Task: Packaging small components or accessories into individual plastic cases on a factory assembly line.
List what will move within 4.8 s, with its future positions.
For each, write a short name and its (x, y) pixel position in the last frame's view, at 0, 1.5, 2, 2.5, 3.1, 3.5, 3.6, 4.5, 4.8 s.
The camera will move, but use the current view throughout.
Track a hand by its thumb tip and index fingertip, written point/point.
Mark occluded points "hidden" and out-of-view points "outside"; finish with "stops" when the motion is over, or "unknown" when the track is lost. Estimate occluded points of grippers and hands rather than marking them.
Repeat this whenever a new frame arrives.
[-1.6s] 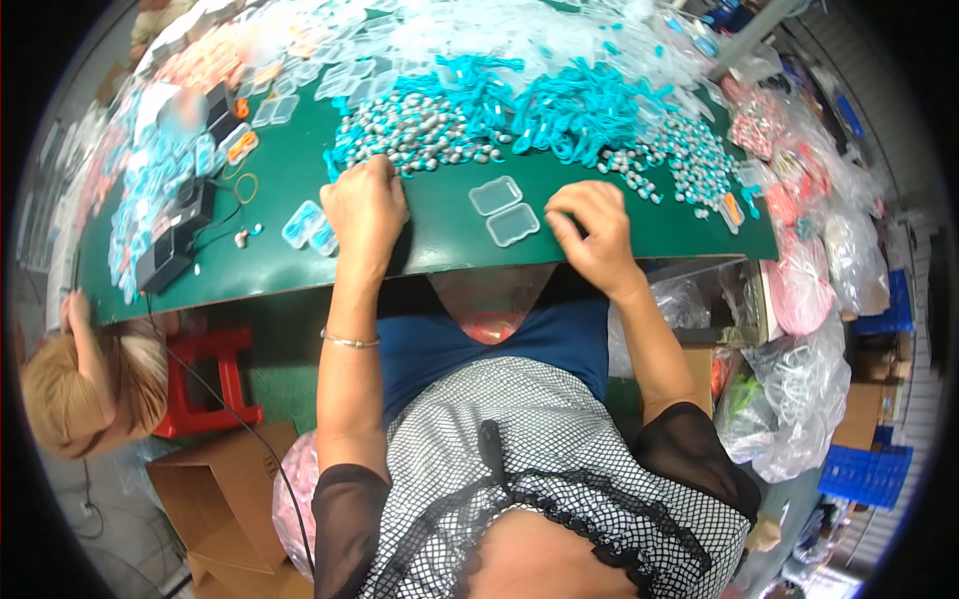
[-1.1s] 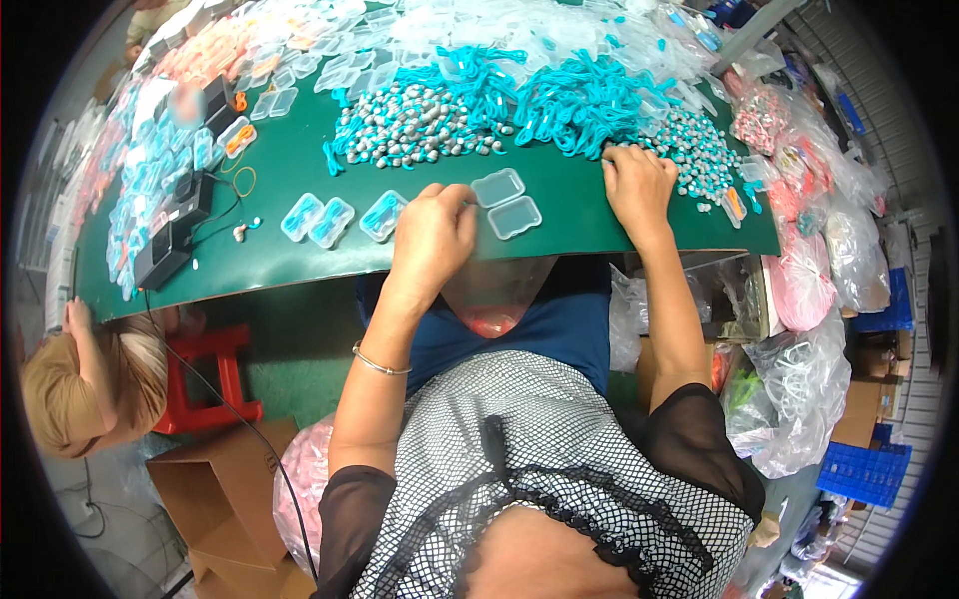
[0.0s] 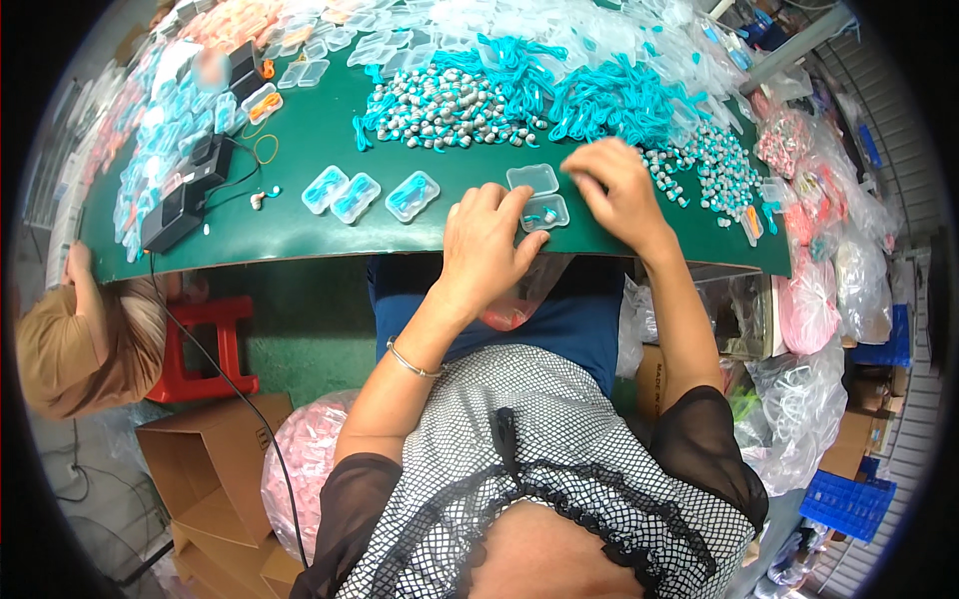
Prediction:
clear hinged plastic case: (538, 198) (535, 201) (536, 201) (537, 200) (539, 200) (543, 204) (543, 205) (473, 190) (408, 191)
clear case with teal earplugs: (412, 196) (412, 196) (412, 196) (412, 196) (412, 196) (412, 196) (412, 196) (376, 191) (366, 189)
coiled teal cord: hidden (532, 209) (535, 211) (540, 212) (540, 212) (544, 215) (543, 216) (435, 191) (399, 184)
left hand: (537, 233)/(528, 193) (535, 240)/(523, 200) (535, 237)/(524, 197) (536, 239)/(522, 201) (539, 239)/(526, 202) (540, 241)/(521, 180) (539, 241)/(518, 172) (471, 212)/(454, 170) (385, 210)/(373, 167)
right hand: (579, 176)/(570, 168) (556, 214)/(553, 204) (557, 207)/(549, 199) (570, 242)/(564, 191) (575, 240)/(569, 192) (548, 183)/(546, 166) (553, 185)/(551, 168) (487, 201)/(481, 178) (419, 218)/(402, 174)

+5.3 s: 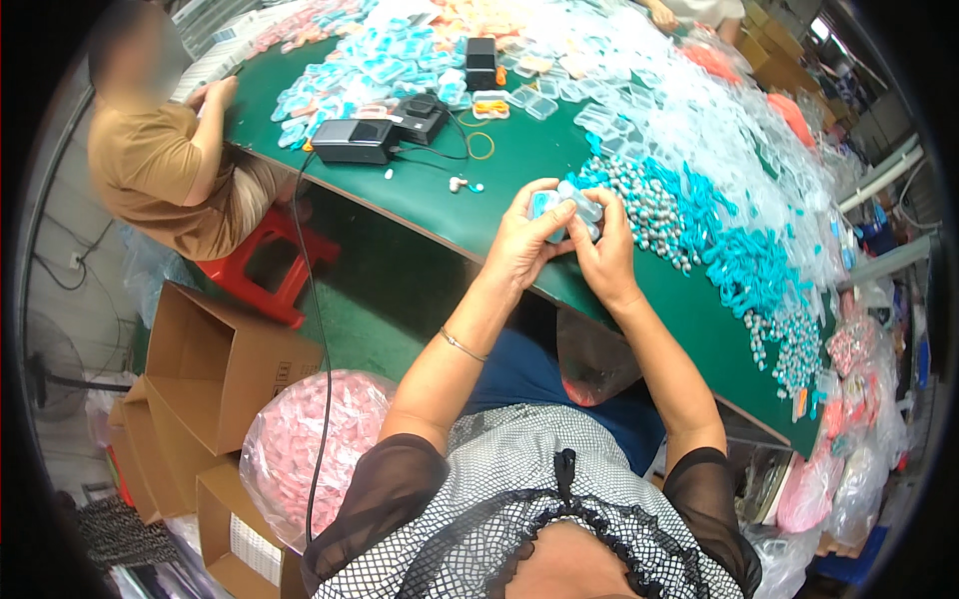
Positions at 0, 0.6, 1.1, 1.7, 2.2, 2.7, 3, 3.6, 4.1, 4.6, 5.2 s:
clear hinged plastic case: (583, 211) (460, 76) hidden hidden hidden hidden hidden hidden hidden hidden hidden
clear case with teal earplugs: (547, 213) (456, 77) hidden hidden hidden hidden hidden hidden hidden hidden hidden
clear case with teal earplugs: (554, 211) (455, 76) hidden hidden hidden hidden hidden hidden hidden hidden hidden
clear case with teal earplugs: (568, 205) (459, 77) hidden hidden hidden hidden hidden hidden hidden hidden hidden
clear hinged plastic case: (532, 102) (532, 102) (532, 102) (534, 117) (536, 128) (556, 162) (642, 274) (655, 301) stops
teal and silver earplug: hidden hidden hidden hidden hidden hidden hidden hidden (591, 250) (605, 269) (635, 302)
teal and silver earplug: hidden hidden hidden hidden hidden hidden hidden hidden hidden (728, 329) (652, 316)
left hand: (570, 206)/(555, 180) (445, 65)/(441, 58) (405, 7)/(355, 17) (541, 128)/(540, 110) (539, 136)/(521, 104) (556, 161)/(557, 140) (635, 320)/(654, 314) (576, 213)/(578, 195) (589, 254)/(586, 249) (602, 269)/(604, 259) (635, 303)/(640, 294)
right hand: (567, 219)/(585, 195) (545, 230)/(543, 198) (532, 241)/(529, 217) (514, 244)/(510, 237) (509, 235)/(502, 232) (572, 252)/(569, 242) (671, 310)/(670, 290) (644, 337)/(656, 322) (738, 348)/(741, 342) (728, 334)/(735, 331) (655, 322)/(661, 319)

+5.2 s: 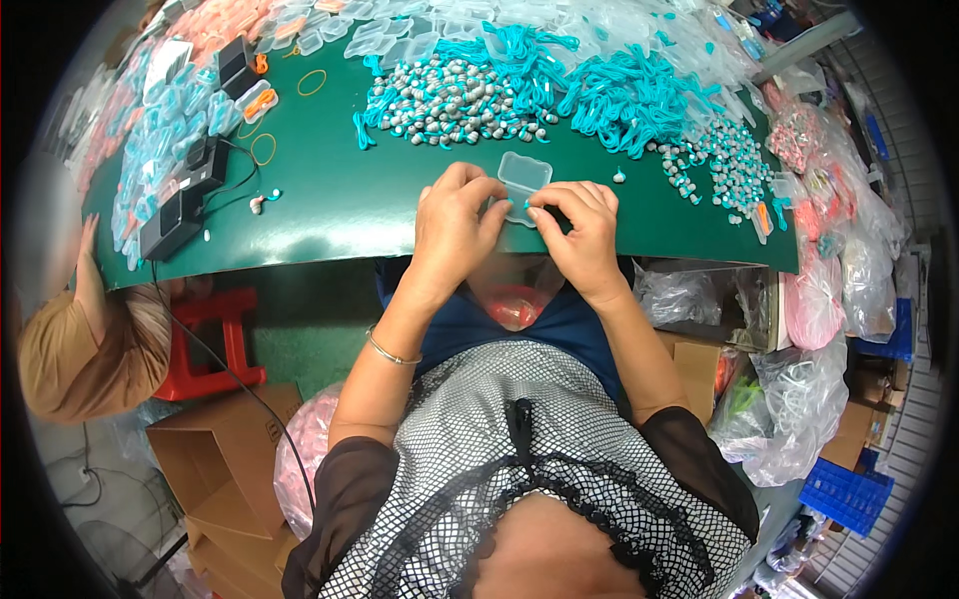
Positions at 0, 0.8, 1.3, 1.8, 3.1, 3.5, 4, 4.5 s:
clear hinged plastic case: (521, 189) (520, 187) (519, 187) (519, 185) (399, 180) (348, 191) stops
clear hinged plastic case: hidden hidden hidden hidden (511, 46) (529, 69) (534, 190) (535, 193)
coiled teal cord: hidden (561, 113) (555, 124) (516, 195) (399, 175) hidden hidden hidden
coiled teal cord: hidden hidden hidden hidden hidden (530, 66) (528, 170) (528, 173)
left hand: (500, 202)/(499, 190) (511, 221)/(510, 182) (508, 226)/(504, 190) (512, 223)/(501, 186) (403, 200)/(386, 181) (410, 165)/(406, 146) (421, 138)/(413, 135) (492, 197)/(493, 184)
right hand: (533, 211)/(536, 205) (546, 133)/(549, 127) (571, 138)/(572, 120) (543, 204)/(536, 191) (497, 71)/(502, 56) (550, 101)/(552, 92) (537, 231)/(535, 219) (619, 174)/(619, 160)

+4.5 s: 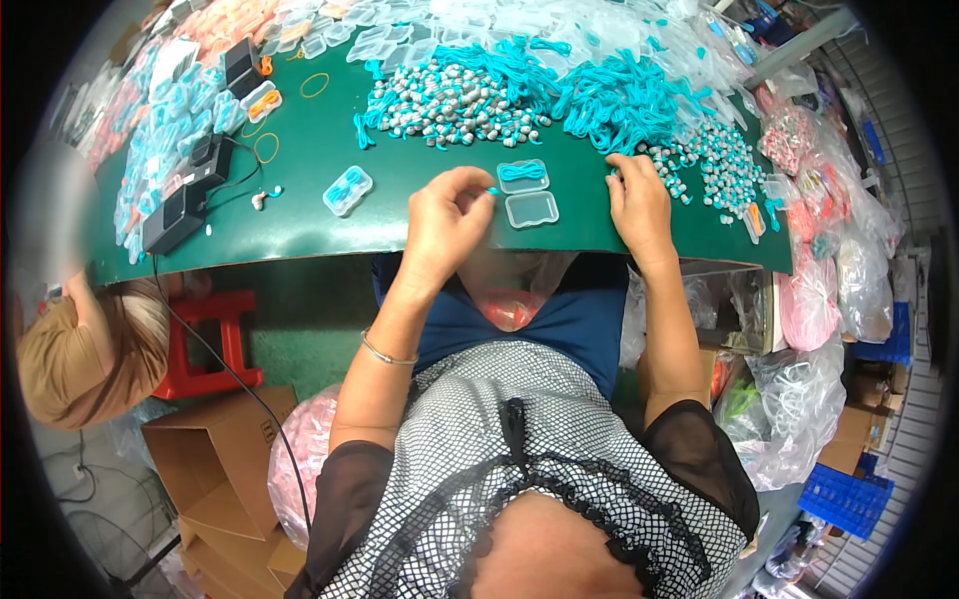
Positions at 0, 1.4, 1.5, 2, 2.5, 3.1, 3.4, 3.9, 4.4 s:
clear hinged plastic case: (527, 193) (529, 193) (532, 194) (532, 196) (535, 197) (535, 183) (532, 190) (428, 197) (366, 192)
coiled teal cord: (521, 174) (525, 171) (528, 172) (530, 175) (529, 175) (533, 180) (532, 187) (431, 196) (369, 188)
teal and silver earplug: (490, 192) (508, 181) (511, 180) (510, 182) hidden hidden hidden hidden hidden
teal and silver earplug: (614, 172) (573, 190) (565, 191) (563, 182) (550, 184) hidden hidden hidden hidden
left hand: (486, 197)/(487, 185) (509, 185)/(504, 174) (513, 183)/(507, 174) (511, 188)/(506, 181) (515, 183)/(518, 158) (531, 203)/(517, 170) (526, 198)/(518, 172) (419, 190)/(406, 197) (361, 179)/(347, 170)
right hand: (611, 176)/(611, 162) (580, 191)/(577, 181) (571, 184)/(568, 174) (566, 190)/(563, 175) (553, 192)/(555, 172) (546, 180)/(550, 163) (538, 201)/(536, 183) (538, 89)/(525, 68) (586, 74)/(567, 33)

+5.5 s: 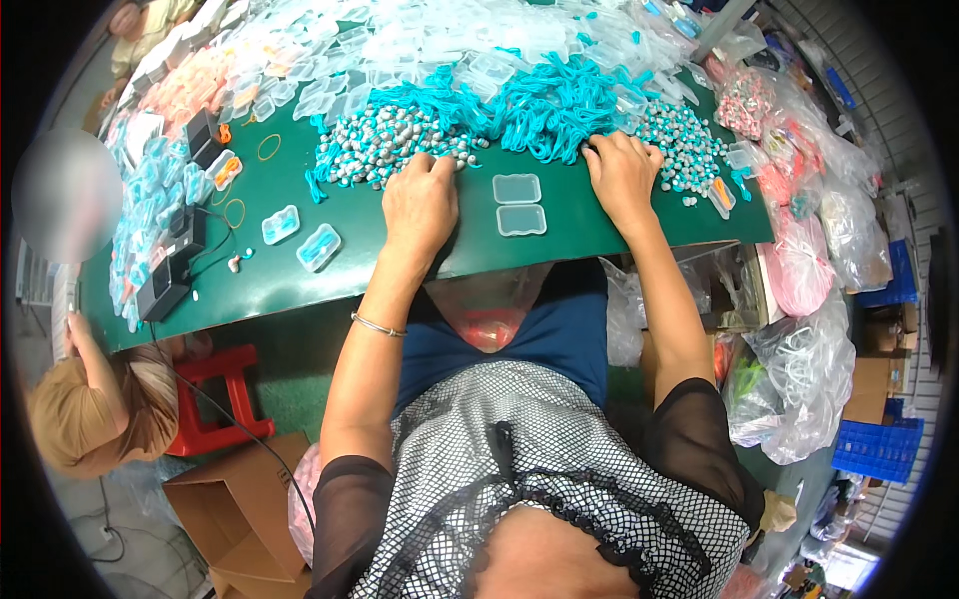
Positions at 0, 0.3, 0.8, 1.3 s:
teal and silver earplug: (456, 163) (460, 186) (489, 204) (518, 223)
teal and silver earplug: (587, 147) (587, 175) (561, 198) (530, 224)
left hand: (443, 176)/(449, 168) (455, 191)/(452, 178) (502, 217)/(504, 212) (523, 236)/(512, 206)
right hand: (587, 152)/(590, 143) (589, 175)/(592, 172) (535, 217)/(527, 217) (518, 152)/(517, 136)

